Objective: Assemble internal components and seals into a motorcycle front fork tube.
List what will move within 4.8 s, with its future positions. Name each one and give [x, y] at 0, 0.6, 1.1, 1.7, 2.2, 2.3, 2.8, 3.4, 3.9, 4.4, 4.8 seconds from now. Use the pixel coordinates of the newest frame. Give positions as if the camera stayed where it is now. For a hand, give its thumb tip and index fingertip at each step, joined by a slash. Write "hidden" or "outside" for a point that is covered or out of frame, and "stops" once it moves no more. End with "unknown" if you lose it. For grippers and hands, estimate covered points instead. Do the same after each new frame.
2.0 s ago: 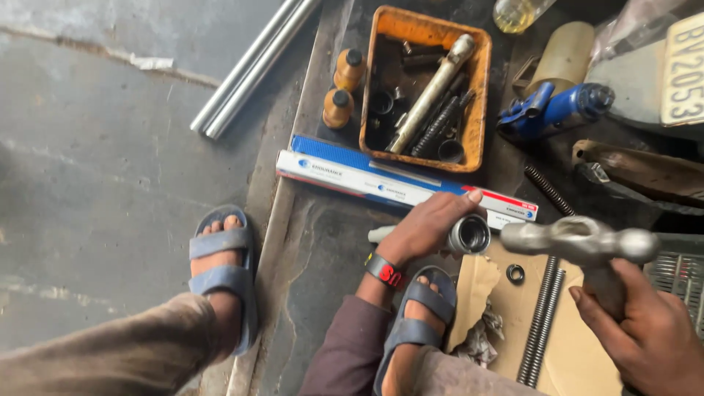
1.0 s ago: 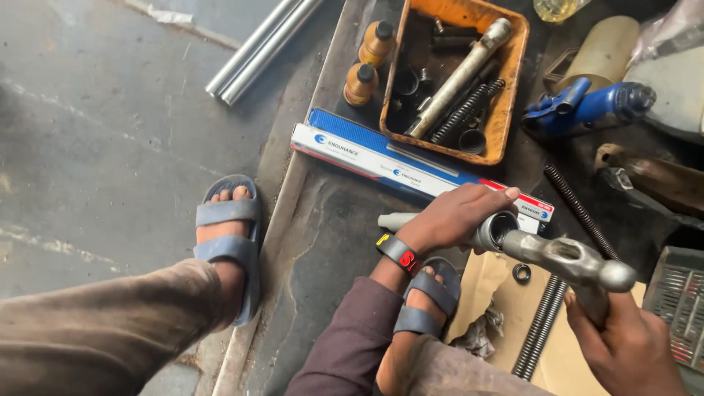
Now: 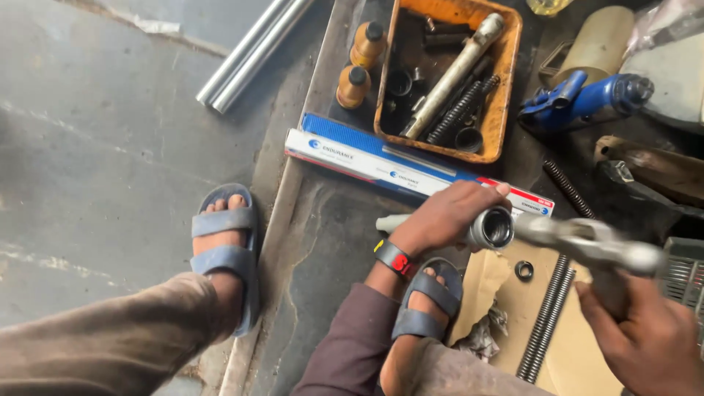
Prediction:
ball-peen hammer: [605, 275] [634, 291] [613, 272] [660, 276] [606, 272] [626, 270] [537, 293] [513, 316] stops
grey outer fork tube: [475, 228] [472, 225] [468, 231] [475, 224] [475, 228] [477, 212] [465, 228] [466, 228] [463, 222] [460, 223] [467, 228]
black rubber seal ring: hidden hidden hidden hidden hidden hidden hidden [388, 293] [414, 279] [452, 258] [504, 229]
left hand: [502, 188]/[508, 205] [495, 185]/[499, 217] [489, 190]/[500, 188] [491, 193]/[501, 192] [485, 223]/[504, 195] [486, 219]/[506, 199] [498, 185]/[500, 225] [501, 190]/[496, 230] [490, 184]/[493, 220] [493, 187]/[492, 226] [499, 190]/[500, 226]
right hand: [575, 295]/[597, 279] [582, 292]/[605, 301] [580, 295]/[601, 287] [602, 280]/[607, 302] [583, 286]/[608, 268] [598, 273]/[613, 276] [519, 312]/[526, 314] [408, 292]/[404, 269] [389, 319]/[393, 305] [395, 298]/[394, 293] [544, 213]/[547, 192]

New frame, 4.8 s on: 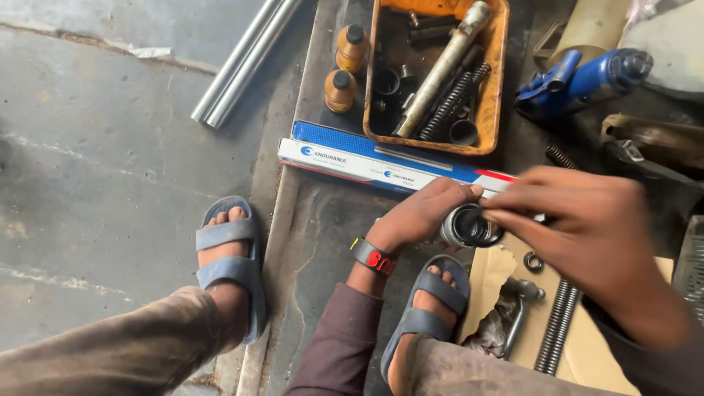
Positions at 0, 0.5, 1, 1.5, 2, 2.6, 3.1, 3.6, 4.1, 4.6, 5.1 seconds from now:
ball-peen hammer: [517, 315] [517, 315] [517, 315] [520, 316] [541, 309] [568, 301] [631, 267] [683, 271] [597, 260] outside [657, 261]
grey outer fork tube: [451, 228] [446, 227] [442, 224] [437, 225] [456, 225] [459, 238] [468, 243] [460, 238] [459, 234] [463, 229] [458, 226]
black rubber seal ring: [477, 227] [465, 223] [464, 219] [464, 209] [480, 219] [483, 230] [494, 237] [489, 230] [483, 225] [484, 222] [478, 217]
left hand: [477, 187]/[485, 222] [465, 183]/[478, 217] [467, 182]/[472, 221] [452, 186]/[479, 205] [477, 205]/[474, 199] [509, 246]/[503, 212] [522, 260]/[519, 208] [514, 252]/[513, 203] [512, 249]/[498, 204] [511, 245]/[493, 200] [504, 236]/[490, 196]
right hand: [515, 208]/[516, 187] [473, 238]/[463, 198] [458, 245]/[467, 192] [519, 327]/[539, 319] unknown

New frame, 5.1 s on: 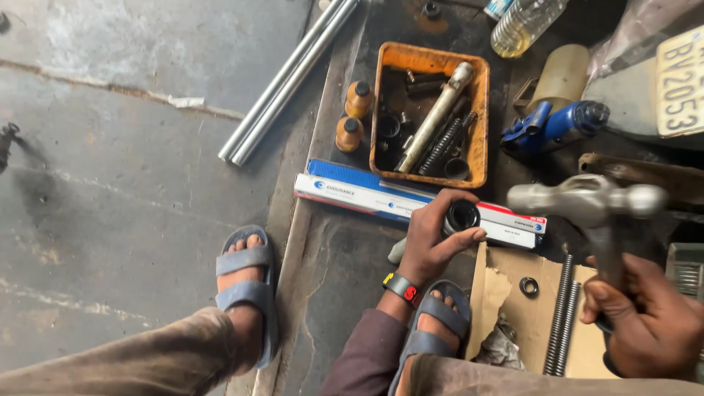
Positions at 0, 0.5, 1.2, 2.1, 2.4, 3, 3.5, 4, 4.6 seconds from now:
ball-peen hammer: [604, 242] [578, 245] [611, 236] [603, 235] [602, 235] [556, 246] [570, 247] [598, 236] [546, 266]
grey outer fork tube: [448, 225] [446, 227] [445, 228] [455, 227] [438, 220] [442, 223] [438, 223] [443, 211] [459, 224]
black rubber seal ring: [463, 217] [465, 216] [464, 218] [454, 208] [453, 209] [460, 214] [456, 213] [460, 201] [447, 183]
left hand: [484, 229]/[472, 201] [488, 233]/[475, 201] [486, 228]/[471, 200] [472, 227]/[467, 188] [464, 226]/[466, 184] [481, 228]/[473, 201] [481, 227]/[468, 199] [477, 224]/[469, 192] [449, 188]/[464, 184]
right hand: [598, 280]/[602, 262] [575, 281]/[582, 248] [591, 278]/[593, 256] [595, 279]/[594, 256] [597, 279]/[597, 256] [564, 286]/[569, 259] [581, 278]/[589, 252] [592, 286]/[595, 258] [539, 302]/[535, 286]

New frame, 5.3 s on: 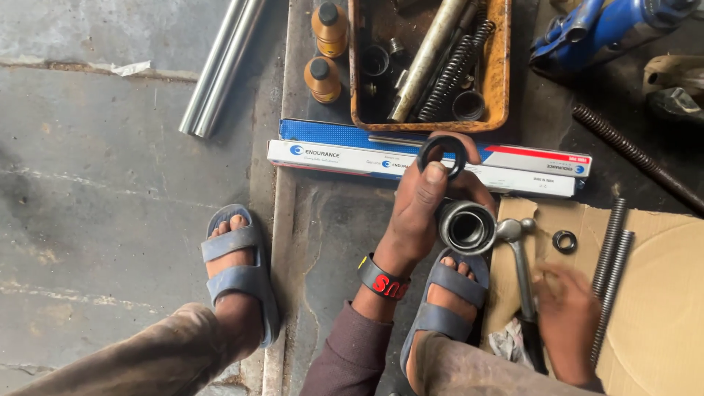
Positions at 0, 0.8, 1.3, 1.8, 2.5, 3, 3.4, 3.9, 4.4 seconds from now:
black rubber seal ring: [442, 157] [456, 156] [460, 157] [466, 162] [468, 158] [463, 158] [463, 157] [462, 155] [457, 154]
left hand: [434, 164]/[471, 162] [447, 164]/[481, 165] [456, 165]/[487, 168] [469, 167]/[493, 173] [468, 166]/[493, 171] [464, 164]/[487, 171] [464, 164]/[487, 173] [461, 160]/[486, 163] [460, 159]/[483, 163]
right hand: [536, 281]/[541, 269] [515, 251]/[498, 236] [515, 258]/[494, 240] [512, 266]/[494, 245] [494, 262]/[489, 242] [497, 249]/[492, 235] [497, 256]/[492, 243] [500, 255]/[480, 239] [486, 248]/[461, 222]

